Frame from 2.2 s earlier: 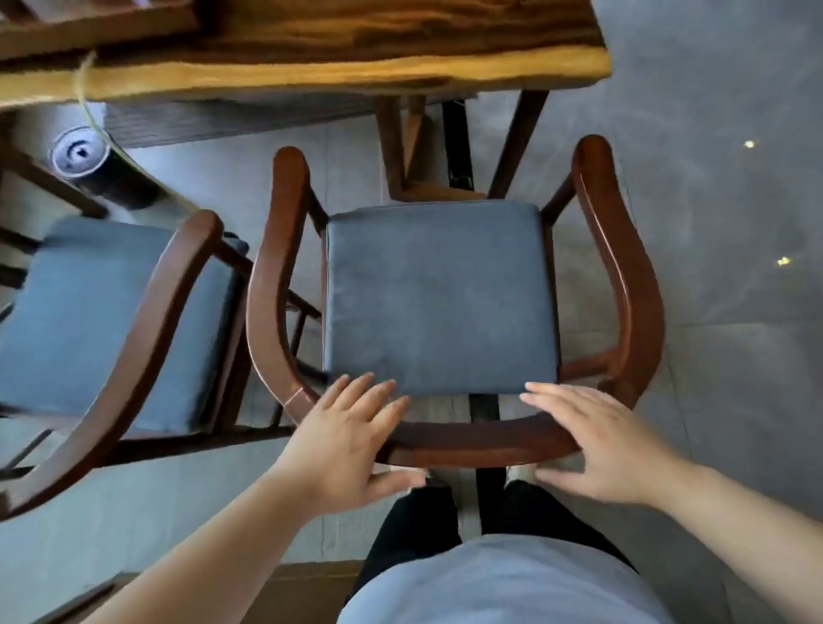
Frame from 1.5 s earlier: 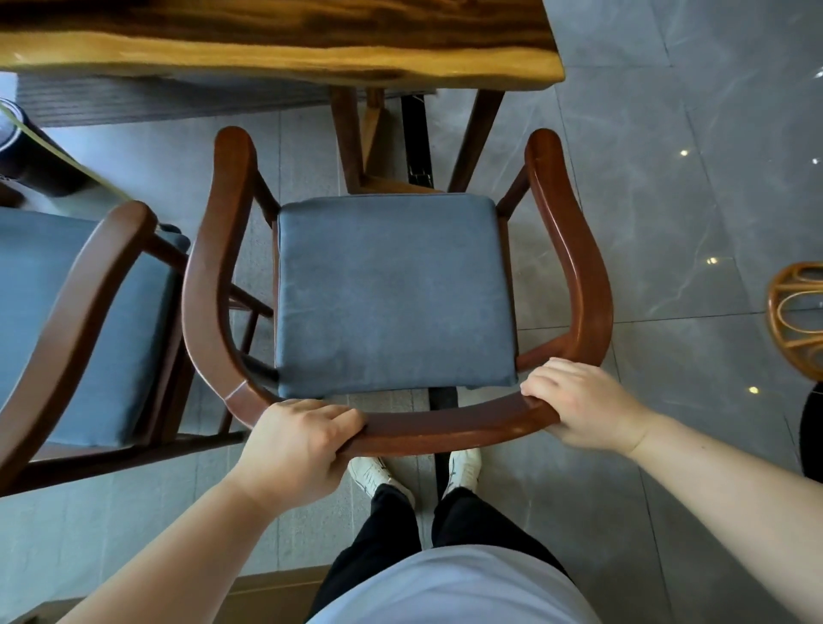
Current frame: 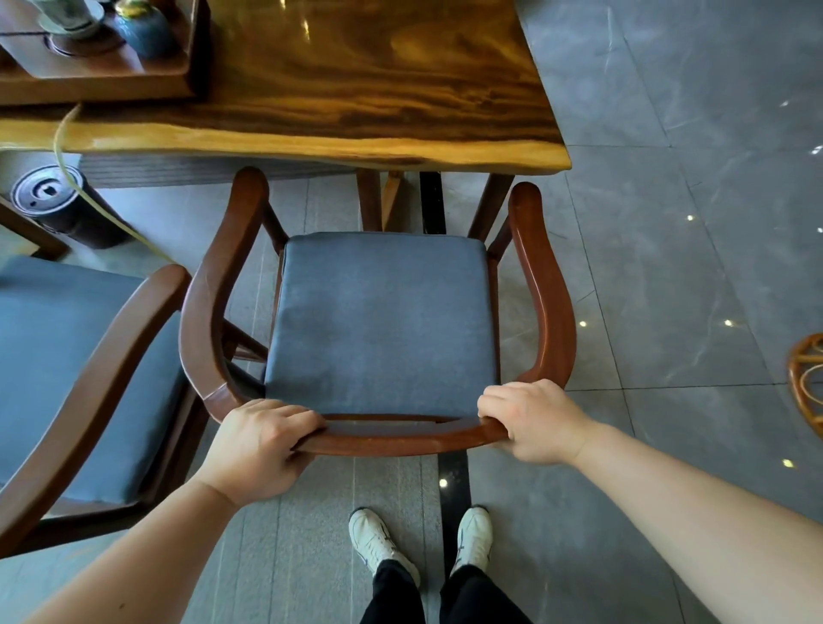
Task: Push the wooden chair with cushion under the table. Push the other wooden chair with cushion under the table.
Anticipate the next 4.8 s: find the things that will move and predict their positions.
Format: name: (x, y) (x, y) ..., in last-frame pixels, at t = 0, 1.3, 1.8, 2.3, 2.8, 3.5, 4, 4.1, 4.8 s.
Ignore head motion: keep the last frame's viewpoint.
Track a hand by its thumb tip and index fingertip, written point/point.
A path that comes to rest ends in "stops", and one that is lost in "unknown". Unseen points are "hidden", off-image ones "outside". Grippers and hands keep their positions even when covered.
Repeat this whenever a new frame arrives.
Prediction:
wooden armchair with blue cushion: (383, 324) (378, 310) (385, 305) (390, 305) (393, 302) (370, 310) stops
left hand: (316, 448)/(319, 437) (318, 425)/(324, 396) (429, 427)/(429, 410) (462, 414)/(450, 403) (479, 404)/(450, 371) (92, 579)/(23, 550) outside outside outside
right hand: (493, 446)/(493, 422) (500, 419)/(492, 389) (540, 386)/(525, 368) (559, 364)/(544, 353) (539, 380)/(492, 346) (217, 419)/(133, 367) (100, 462)/outside (93, 459)/outside (70, 474)/outside

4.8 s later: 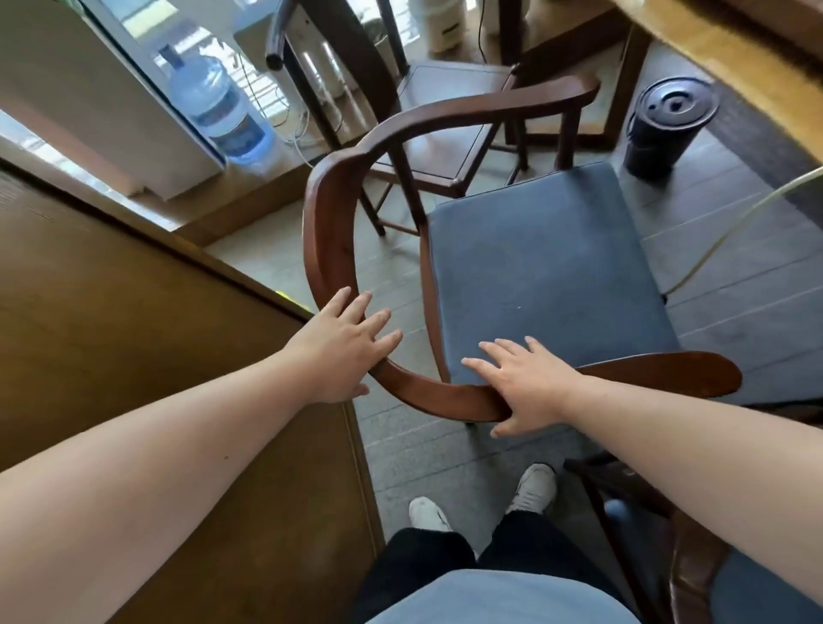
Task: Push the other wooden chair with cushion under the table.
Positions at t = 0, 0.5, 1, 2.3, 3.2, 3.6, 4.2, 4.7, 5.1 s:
wooden armchair with blue cushion: (543, 277) (543, 277) (572, 285) (558, 280) (577, 257) (590, 259) (609, 265) (619, 274) (619, 272)
left hand: (376, 385)/(404, 322) (347, 329)/(366, 321) (410, 365)/(408, 365) (364, 266)/(372, 255) (387, 220)/(402, 213) (417, 260)/(419, 237) (439, 288)/(448, 258) (469, 300)/(478, 276) (467, 301)/(483, 275)
right hand: (491, 431)/(464, 351) (482, 424)/(487, 396) (587, 454)/(575, 421) (410, 384)/(430, 364) (432, 337)/(457, 332) (496, 378)/(503, 366) (547, 408)/(554, 395) (557, 425)/(561, 410) (526, 404)/(564, 372)

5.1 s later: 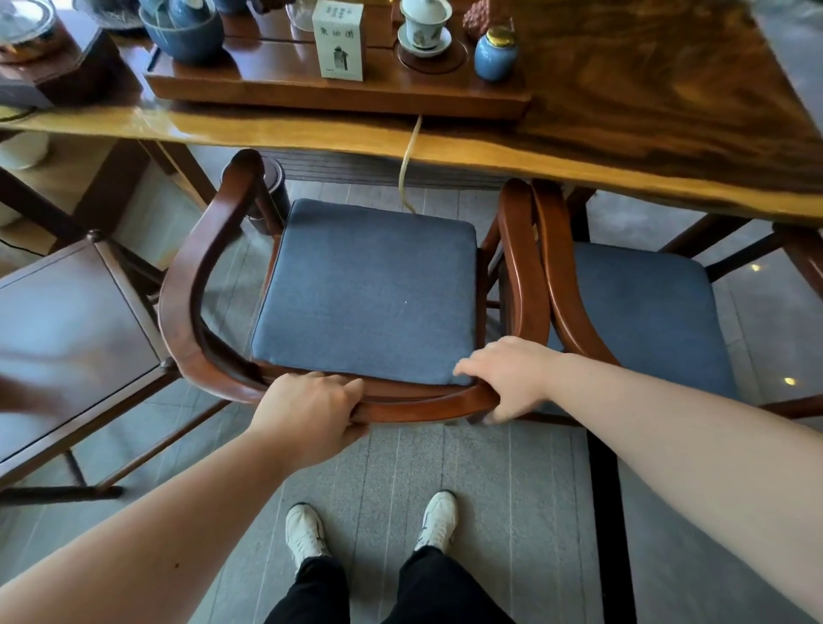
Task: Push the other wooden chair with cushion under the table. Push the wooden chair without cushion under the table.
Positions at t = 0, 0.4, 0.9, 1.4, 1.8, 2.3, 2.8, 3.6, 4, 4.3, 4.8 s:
wooden armchair with blue cushion: (369, 293) (352, 290) stops
wooden chair without cushion: (71, 341) (71, 341) (71, 341) (71, 341) (71, 341) (53, 345) (79, 345) (144, 332) (144, 331) (149, 330) (146, 320)
left hand: (374, 421)/(353, 391) (284, 402)/(260, 334) outside outside outside outside outside outside outside outside outside
right hand: (482, 421)/(462, 376) (372, 371)/(331, 286) (116, 368)/(52, 286) outside outside outside outside outside outside outside outside

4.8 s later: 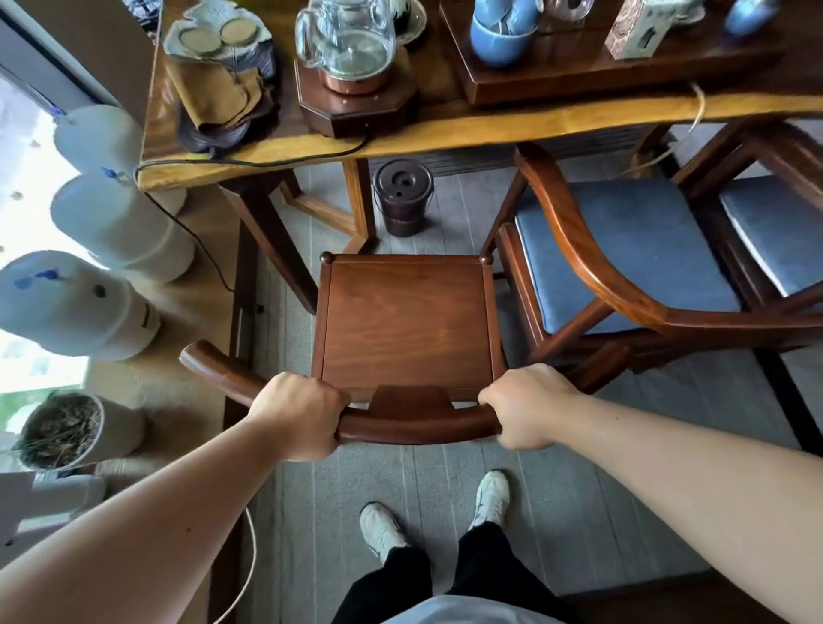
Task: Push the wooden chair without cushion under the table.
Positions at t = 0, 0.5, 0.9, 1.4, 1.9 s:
wooden chair without cushion: (406, 328) (405, 310) (414, 301) stops
left hand: (334, 424)/(334, 417) (370, 395)/(370, 389) (380, 376)/(373, 365) (388, 370)/(380, 366) (381, 366)/(380, 366)
right hand: (500, 427)/(493, 419) (531, 372)/(515, 366) (532, 360)/(528, 353) stops

